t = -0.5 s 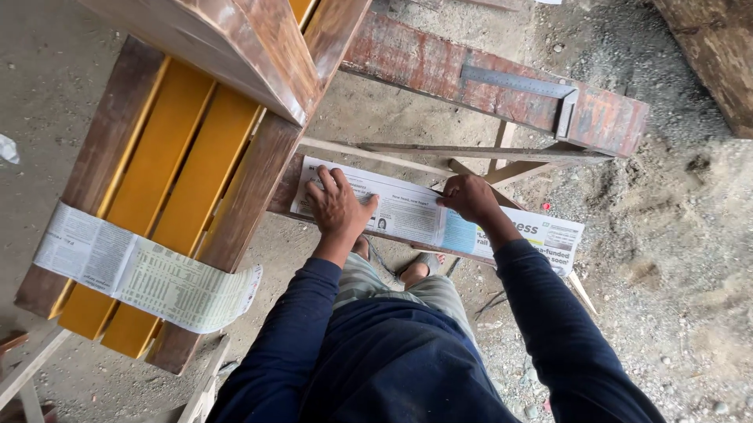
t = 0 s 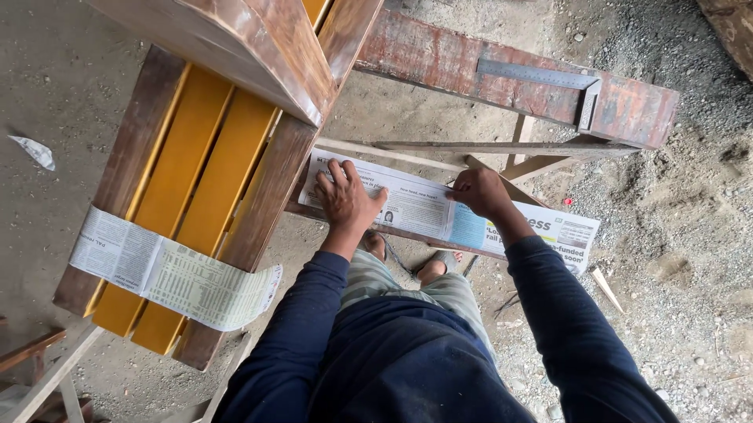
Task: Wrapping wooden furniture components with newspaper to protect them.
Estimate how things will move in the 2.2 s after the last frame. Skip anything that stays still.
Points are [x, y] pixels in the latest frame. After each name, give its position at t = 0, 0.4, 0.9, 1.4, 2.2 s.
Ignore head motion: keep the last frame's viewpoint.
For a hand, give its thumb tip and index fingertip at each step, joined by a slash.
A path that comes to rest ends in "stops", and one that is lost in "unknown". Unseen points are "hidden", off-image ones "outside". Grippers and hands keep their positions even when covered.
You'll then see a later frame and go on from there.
folded newspaper strip with Business headline: [448, 214] [448, 213] [442, 211] [446, 208] [428, 202]
left hand: [383, 190]/[347, 169] [383, 191]/[350, 170] [391, 199]/[347, 167] [401, 206]/[343, 159] [402, 205]/[351, 152]
right hand: [449, 196]/[456, 192] [448, 193]/[457, 189] [429, 202]/[438, 191] [391, 255]/[404, 216] [479, 270]/[483, 239]

